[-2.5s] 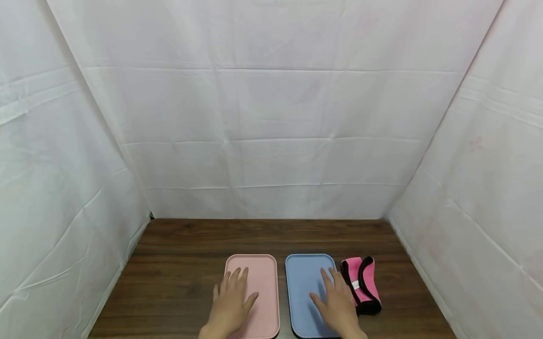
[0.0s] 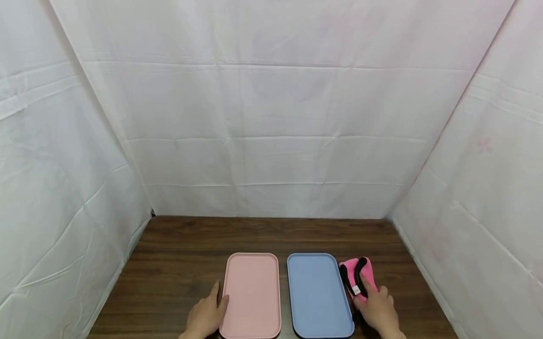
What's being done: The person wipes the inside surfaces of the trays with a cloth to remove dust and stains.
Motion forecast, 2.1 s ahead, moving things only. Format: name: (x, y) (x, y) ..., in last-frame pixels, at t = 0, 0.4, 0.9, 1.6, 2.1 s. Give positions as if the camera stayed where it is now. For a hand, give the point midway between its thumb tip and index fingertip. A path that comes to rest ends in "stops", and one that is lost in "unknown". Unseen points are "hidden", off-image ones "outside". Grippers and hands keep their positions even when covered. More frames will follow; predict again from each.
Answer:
pink cloth with black trim: (359, 283) (359, 283) (363, 282) (339, 278) (310, 286)
right hand: (357, 282) (358, 282) (364, 279) (341, 277) (314, 286)

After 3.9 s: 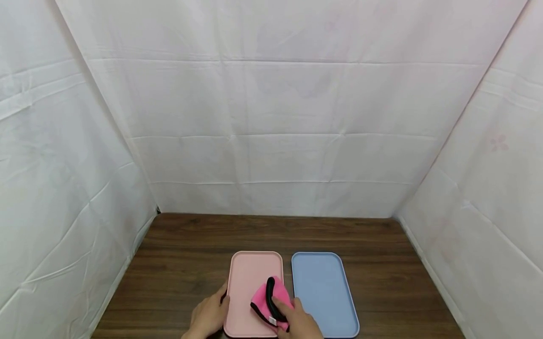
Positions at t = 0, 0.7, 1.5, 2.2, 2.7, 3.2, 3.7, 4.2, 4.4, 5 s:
pink cloth with black trim: (271, 305) (269, 314) (258, 317) (250, 314) (248, 310) (249, 305) (251, 300) (251, 296) (249, 293) (248, 283)
right hand: (276, 309) (268, 318) (257, 322) (250, 319) (253, 312) (255, 308) (257, 303) (256, 297) (255, 294) (253, 284)

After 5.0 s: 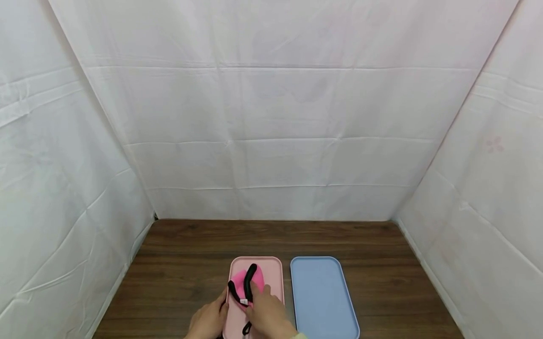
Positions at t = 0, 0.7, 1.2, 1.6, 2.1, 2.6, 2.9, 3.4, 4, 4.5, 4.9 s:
pink cloth with black trim: (247, 288) (246, 278) (246, 273) (247, 273) (254, 273) (261, 271) (265, 271) (267, 272) (268, 277) (267, 284) (266, 290)
right hand: (252, 289) (251, 279) (251, 274) (252, 273) (258, 272) (265, 271) (268, 271) (270, 272) (271, 276) (271, 284) (271, 290)

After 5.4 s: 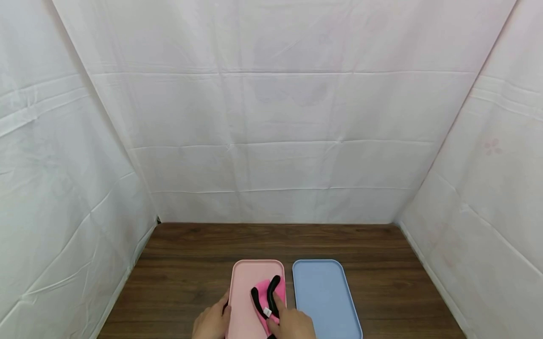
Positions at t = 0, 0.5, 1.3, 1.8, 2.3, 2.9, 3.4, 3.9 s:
pink cloth with black trim: (268, 300) (268, 308) (267, 315) (262, 319) (256, 321) (252, 319) (250, 317) (249, 315)
right hand: (273, 302) (273, 310) (268, 319) (262, 324) (261, 326) (260, 324) (256, 323) (252, 321)

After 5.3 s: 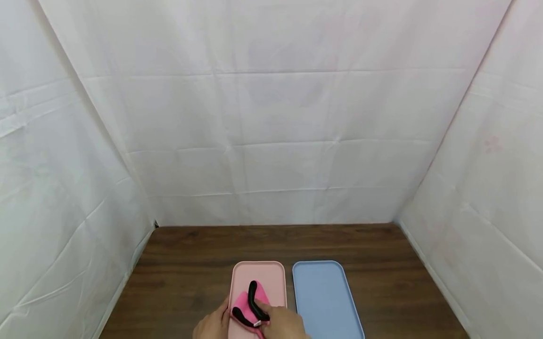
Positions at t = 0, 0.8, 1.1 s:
pink cloth with black trim: (252, 308) (250, 298) (249, 292)
right hand: (260, 308) (255, 297) (255, 291)

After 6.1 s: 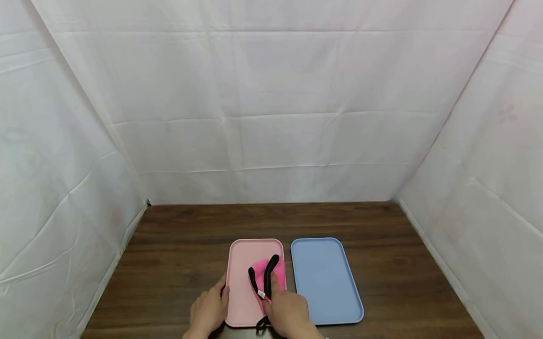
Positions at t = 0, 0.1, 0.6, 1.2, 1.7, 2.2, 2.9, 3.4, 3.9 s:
pink cloth with black trim: (267, 282) (267, 283) (264, 282) (259, 282) (248, 281) (245, 281) (244, 275) (243, 266) (243, 259)
right hand: (270, 282) (268, 282) (265, 282) (259, 283) (248, 283) (242, 282) (242, 276) (241, 267) (241, 259)

